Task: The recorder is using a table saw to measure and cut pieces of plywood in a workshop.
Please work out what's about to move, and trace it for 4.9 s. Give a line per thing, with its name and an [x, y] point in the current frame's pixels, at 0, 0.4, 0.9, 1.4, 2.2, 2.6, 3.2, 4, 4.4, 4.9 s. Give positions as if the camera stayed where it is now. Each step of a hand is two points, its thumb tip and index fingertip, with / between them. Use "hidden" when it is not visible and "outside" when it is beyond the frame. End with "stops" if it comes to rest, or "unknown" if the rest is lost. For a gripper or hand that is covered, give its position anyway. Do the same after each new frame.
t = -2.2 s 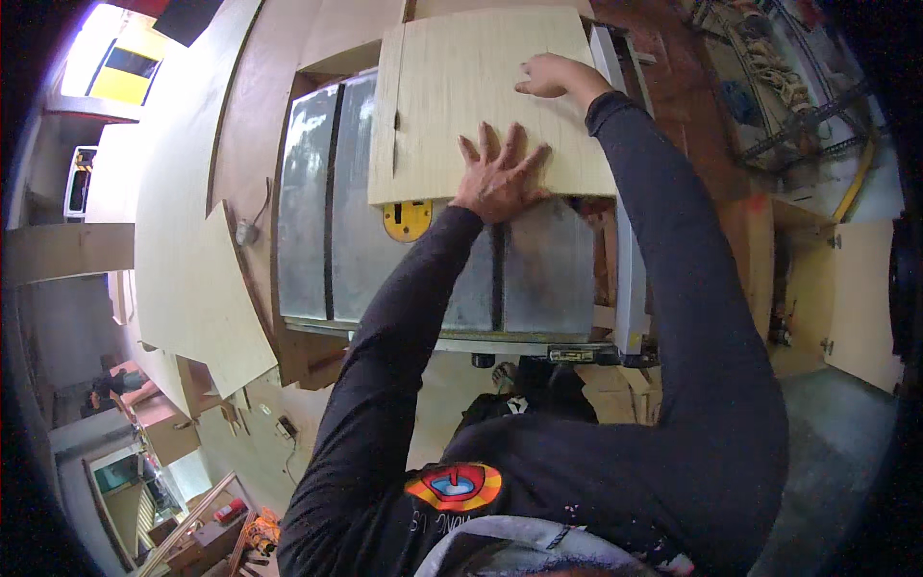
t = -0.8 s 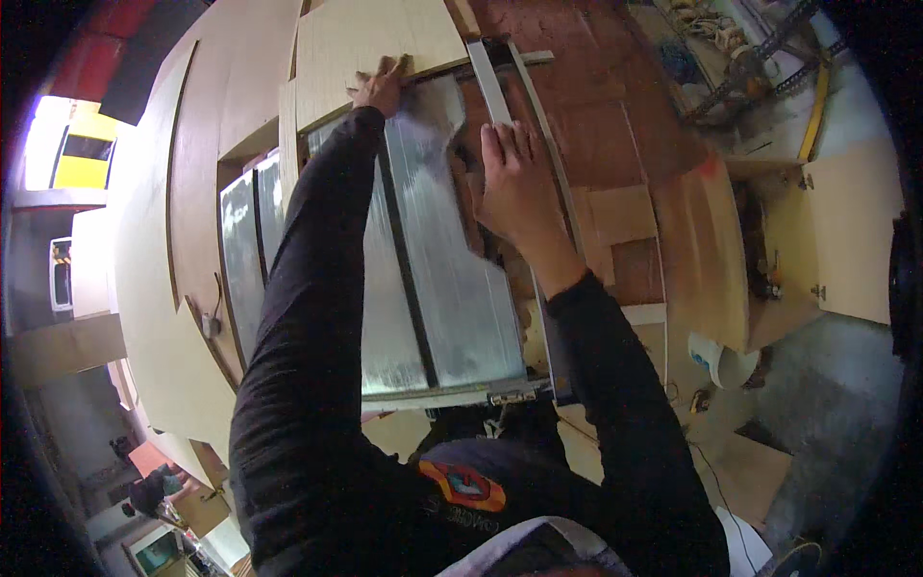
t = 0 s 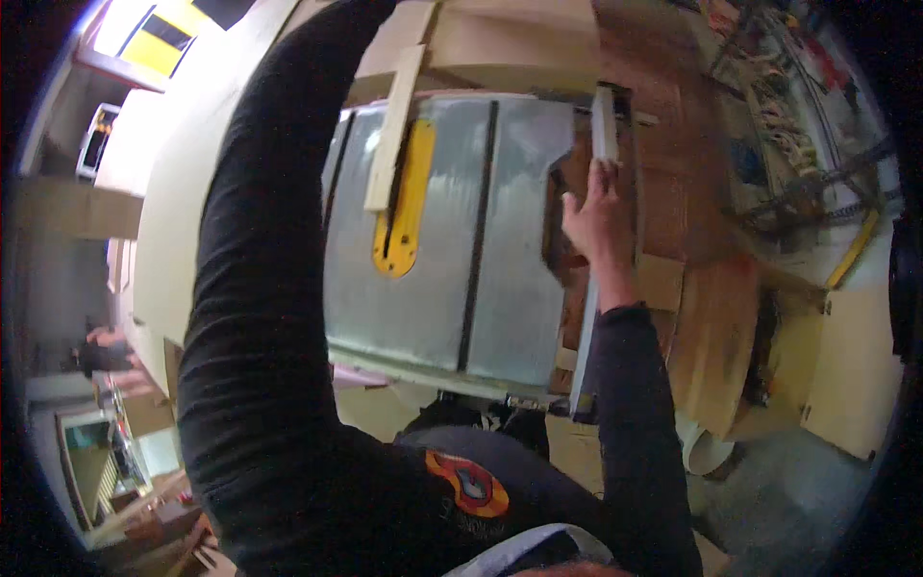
smaller plywood panel: hidden hidden [126, 344] [155, 366] [158, 322] [164, 313] stops
tape measure: [226, 255] [226, 255] [226, 255] [226, 255] [226, 255] [260, 235] [312, 360] [300, 359] [305, 358] [230, 299]
left hand: outside [84, 161]/[77, 163] [125, 378]/[122, 372] [172, 394]/[167, 384] [208, 299]/[200, 281] [283, 235]/[271, 208] [318, 330]/[333, 335] [323, 362]/[277, 314] [325, 358]/[317, 327] [258, 275]/[262, 273]
right hand: [551, 188]/[579, 152] [461, 272]/[459, 255] [416, 375]/[419, 368] [376, 346]/[380, 337] [482, 383]/[487, 379] [389, 406]/[396, 397] [327, 365]/[341, 337] [342, 338]/[350, 337] [337, 341]/[347, 336] [534, 311]/[529, 308]

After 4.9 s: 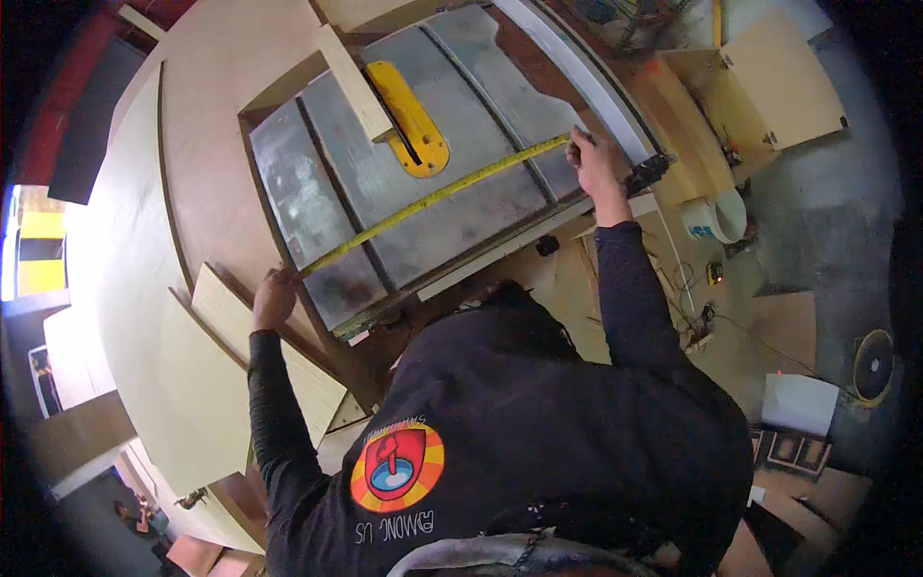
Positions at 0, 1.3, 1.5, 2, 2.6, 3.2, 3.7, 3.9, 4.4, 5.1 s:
tape measure: [287, 281] [309, 220] [309, 220] [313, 216] [317, 202] stops
left hand: [293, 278]/[295, 277] [318, 216]/[317, 218] [317, 216]/[316, 219] [320, 211]/[320, 212] [325, 199]/[324, 199] [327, 194]/[320, 201] [323, 198]/[323, 198] [323, 198]/[324, 198] [322, 201]/[322, 202] [324, 203]/[322, 207]
right hand: [570, 132]/[563, 138] [579, 201]/[574, 191] [576, 209]/[572, 199] [560, 250]/[548, 245] [559, 241]/[553, 235] [565, 239]/[555, 238] [560, 241]/[556, 236] [558, 240]/[557, 232] [563, 241]/[555, 235] [612, 208]/[608, 198]

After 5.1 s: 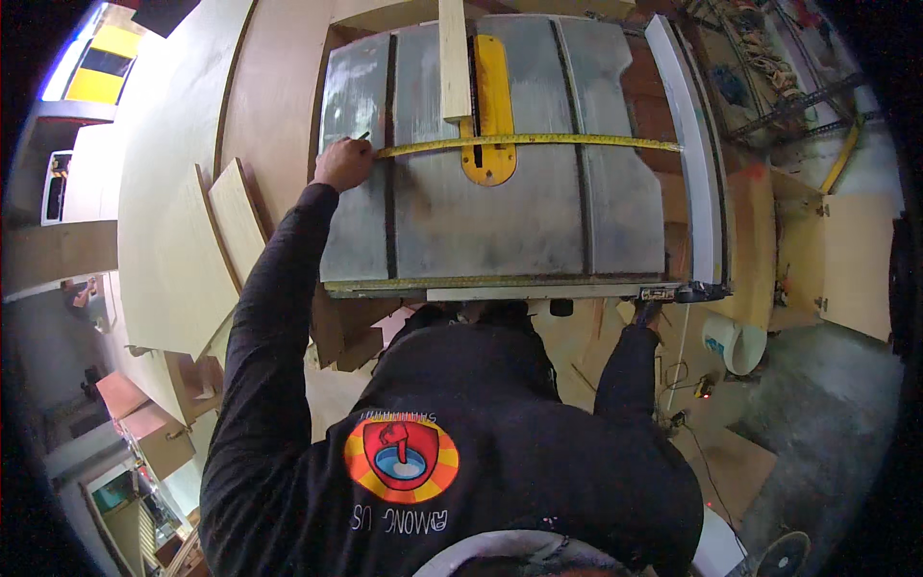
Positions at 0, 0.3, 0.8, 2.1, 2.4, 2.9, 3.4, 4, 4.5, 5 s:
right hand: [648, 288]/[650, 275] [629, 285]/[631, 273] unknown

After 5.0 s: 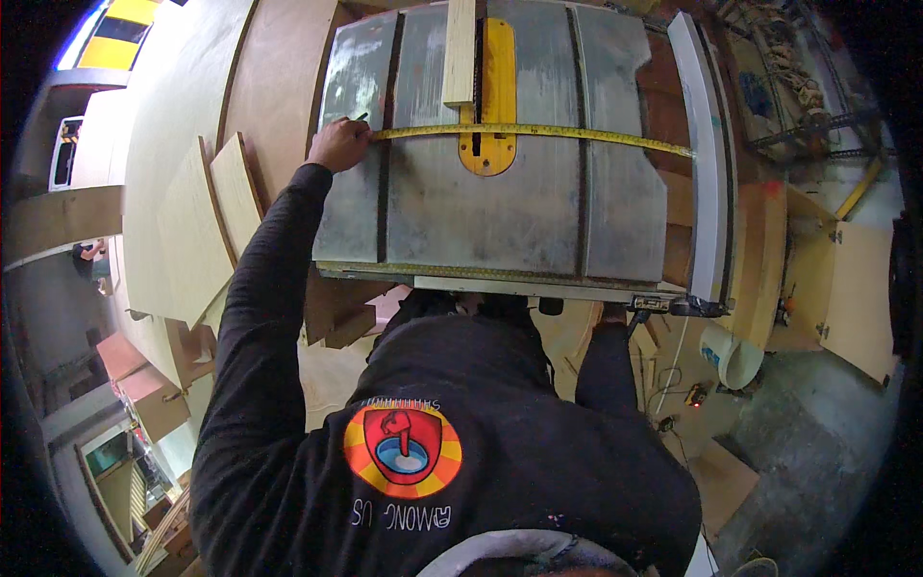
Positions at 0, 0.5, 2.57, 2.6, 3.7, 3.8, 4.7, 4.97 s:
smaller plywood panel: [196, 235] [196, 235] [196, 235] [196, 235] [196, 235] [196, 235] [195, 238] [204, 259]
wide plywood strip: [460, 46] [460, 46] outside outside [764, 62] [808, 118] hidden hidden
thin wooden stick: hidden hidden outside outside [779, 33] [828, 103] hidden hidden
tape measure: [356, 136] [338, 156] [268, 150] stops
left hand: [366, 133]/[363, 134] [348, 143]/[348, 138] [289, 285]/[256, 274] [288, 286]/[255, 275] [283, 292]/[250, 277] [301, 273]/[268, 259] [205, 269]/[200, 290] [224, 291]/[211, 310]
right hand: [634, 279]/[624, 263] [569, 307]/[576, 306] [410, 3]/outside outside [759, 98]/[781, 95] [798, 146]/[816, 145] [243, 244]/[251, 212] [270, 270]/[278, 238]

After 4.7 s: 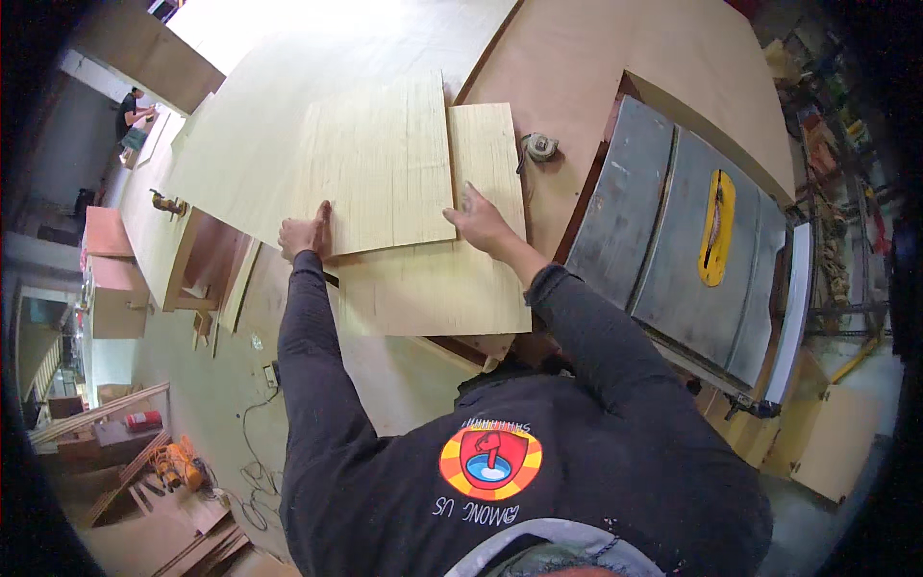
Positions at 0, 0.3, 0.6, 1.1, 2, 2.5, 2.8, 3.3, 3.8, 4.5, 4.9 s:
smaller plywood panel: [379, 166] [402, 197] [425, 226] [430, 226] [419, 238] [407, 235] [432, 209] [575, 299] [641, 345] [675, 364] [689, 372]
larger plywood panel: [447, 274] [447, 274] [447, 274] [447, 274] [462, 118] [505, 116] [394, 126] [741, 342] [762, 416] [733, 358] [754, 394]
left hand: [329, 207]/[296, 226] [354, 246]/[311, 257] [391, 285]/[340, 290] [385, 292]/[339, 301] [346, 327]/[362, 318] [320, 319]/[338, 305] [308, 296]/[306, 283] [462, 205]/[465, 213] [565, 235]/[547, 225] [580, 325]/[570, 276] [565, 403]/[604, 336]
right hand: [445, 213]/[462, 187] [477, 260]/[491, 232] [524, 296]/[541, 271] [528, 310]/[535, 296] [489, 334]/[510, 308] [455, 278]/[465, 271] [500, 299]/[488, 285] [634, 375]/[650, 361] [661, 424]/[681, 420] [679, 433]/[689, 425] [680, 440]/[684, 432]

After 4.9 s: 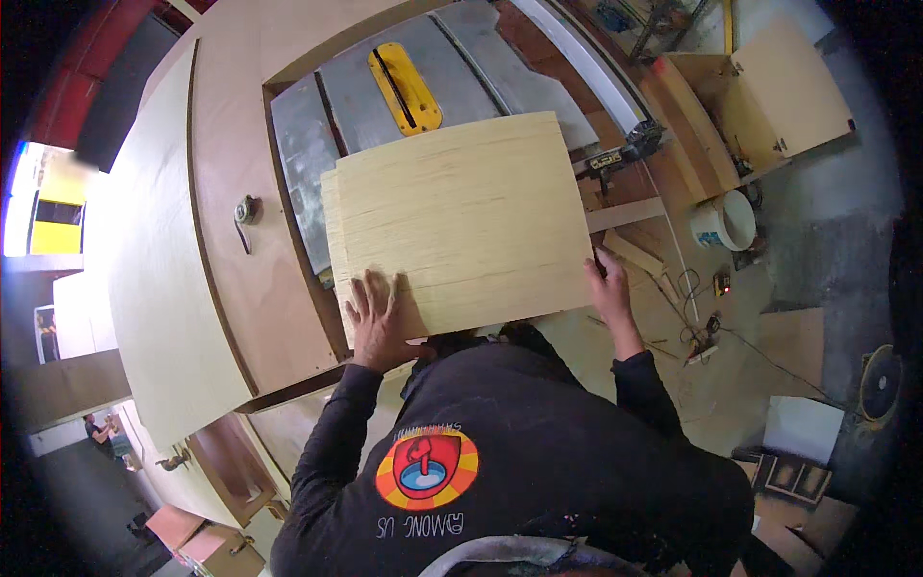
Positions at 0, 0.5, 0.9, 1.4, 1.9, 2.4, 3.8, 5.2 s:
smaller plywood panel: [461, 221] [466, 209] [474, 200] [473, 188] [475, 184] [480, 178] [514, 159] [541, 168]
larger plywood panel: [332, 231] [336, 223] [332, 210] [331, 191] [332, 191] [342, 195] [407, 199] [441, 227]
left hand: [427, 340]/[386, 270] [427, 327]/[395, 278] [412, 325]/[384, 287] [407, 305]/[383, 270] [404, 300]/[383, 266] [420, 296]/[396, 260] [391, 254]/[359, 233] [428, 260]/[438, 257]
right hand: [589, 259]/[593, 246] [593, 236]/[591, 229] [583, 270]/[594, 229] [591, 256]/[595, 227] [592, 245]/[598, 220] [609, 232]/[610, 211] [650, 207]/[645, 199] [640, 227]/[633, 220]

